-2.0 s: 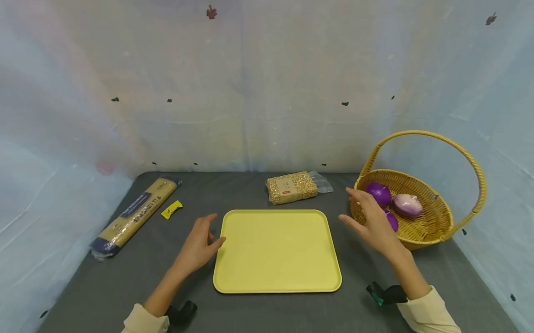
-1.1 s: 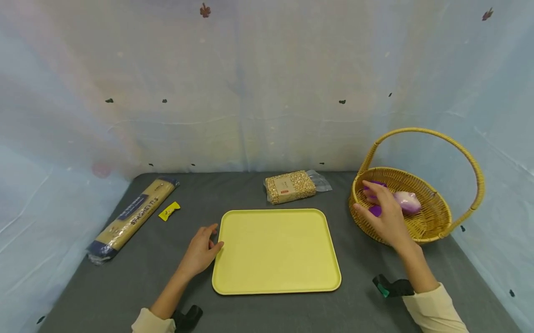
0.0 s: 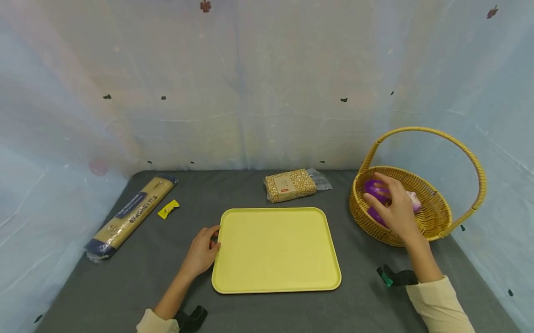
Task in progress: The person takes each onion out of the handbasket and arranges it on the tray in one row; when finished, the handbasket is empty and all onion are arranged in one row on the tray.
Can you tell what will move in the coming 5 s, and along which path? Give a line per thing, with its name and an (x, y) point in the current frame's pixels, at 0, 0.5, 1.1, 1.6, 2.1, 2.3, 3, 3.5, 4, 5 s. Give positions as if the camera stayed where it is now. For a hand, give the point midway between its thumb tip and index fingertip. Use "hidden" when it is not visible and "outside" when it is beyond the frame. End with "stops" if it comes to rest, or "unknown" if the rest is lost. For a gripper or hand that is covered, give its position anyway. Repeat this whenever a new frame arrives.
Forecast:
right hand: (369, 187) (374, 181) (377, 176) (379, 173) (382, 171) (383, 169) (387, 169) (390, 169) (391, 170) (399, 164)

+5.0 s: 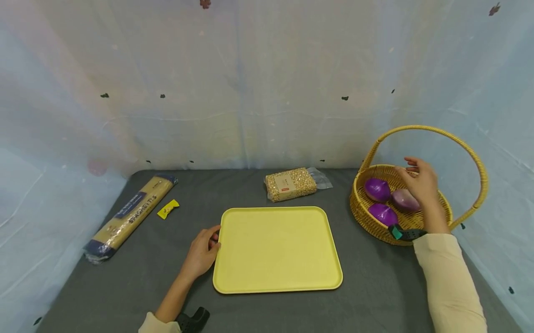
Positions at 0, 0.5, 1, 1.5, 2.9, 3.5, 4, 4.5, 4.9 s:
pale pink-purple onion: (406, 200) (406, 200) (406, 200) (406, 200) (406, 200) (406, 200) (405, 199) (405, 196) (407, 184)
right hand: (400, 162) (402, 160) (401, 162) (402, 165) (392, 175) (393, 179) (393, 190) (396, 195) (393, 178)

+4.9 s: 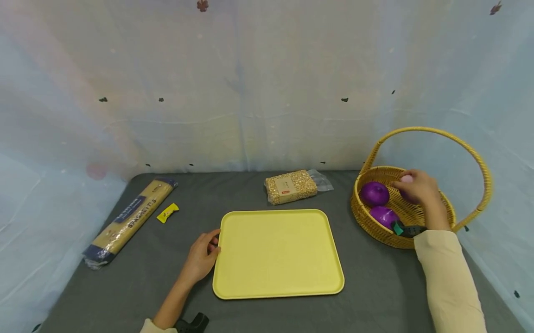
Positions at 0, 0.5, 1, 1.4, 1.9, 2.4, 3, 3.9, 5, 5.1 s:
pale pink-purple onion: (409, 186) (395, 177) (373, 175) (352, 176) (331, 181) (314, 186) (300, 190) (273, 198) (258, 205) (256, 205)
right hand: (394, 180) (379, 171) (356, 170) (335, 174) (314, 181) (297, 185) (282, 190) (255, 200) (239, 208) (238, 208)

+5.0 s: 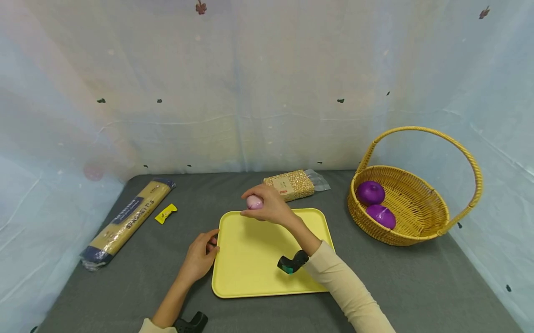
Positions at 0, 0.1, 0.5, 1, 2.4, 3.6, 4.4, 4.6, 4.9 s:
pale pink-purple onion: (256, 203) (254, 204) (247, 207) (244, 214) (242, 219) (238, 221) (236, 224) stops
right hand: (238, 207) (236, 208) (230, 210) (228, 217) (226, 222) stops

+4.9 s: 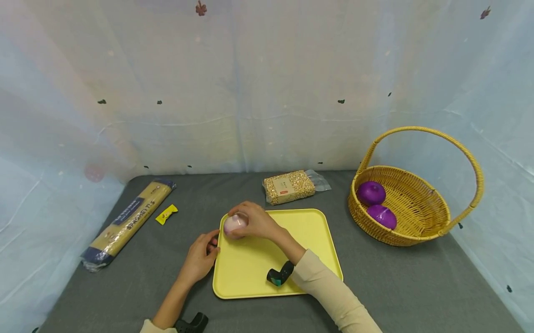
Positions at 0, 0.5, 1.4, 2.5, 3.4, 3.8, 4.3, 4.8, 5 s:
right hand: (226, 225) (226, 224) (233, 217) (253, 201) (283, 184) (298, 179) (314, 177) (331, 174) (335, 173)

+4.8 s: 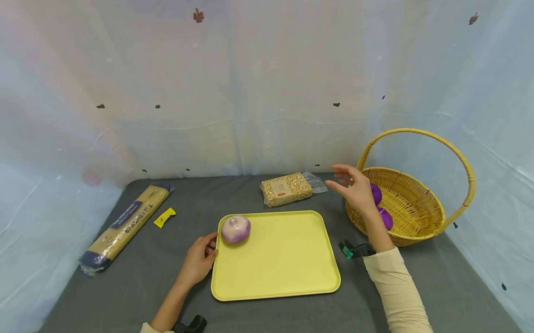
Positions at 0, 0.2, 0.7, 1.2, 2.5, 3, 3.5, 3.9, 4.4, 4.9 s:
right hand: (328, 175) (331, 174) (345, 174) (356, 175) (372, 175) (374, 178) (374, 180) (373, 181) (369, 184) (366, 186)

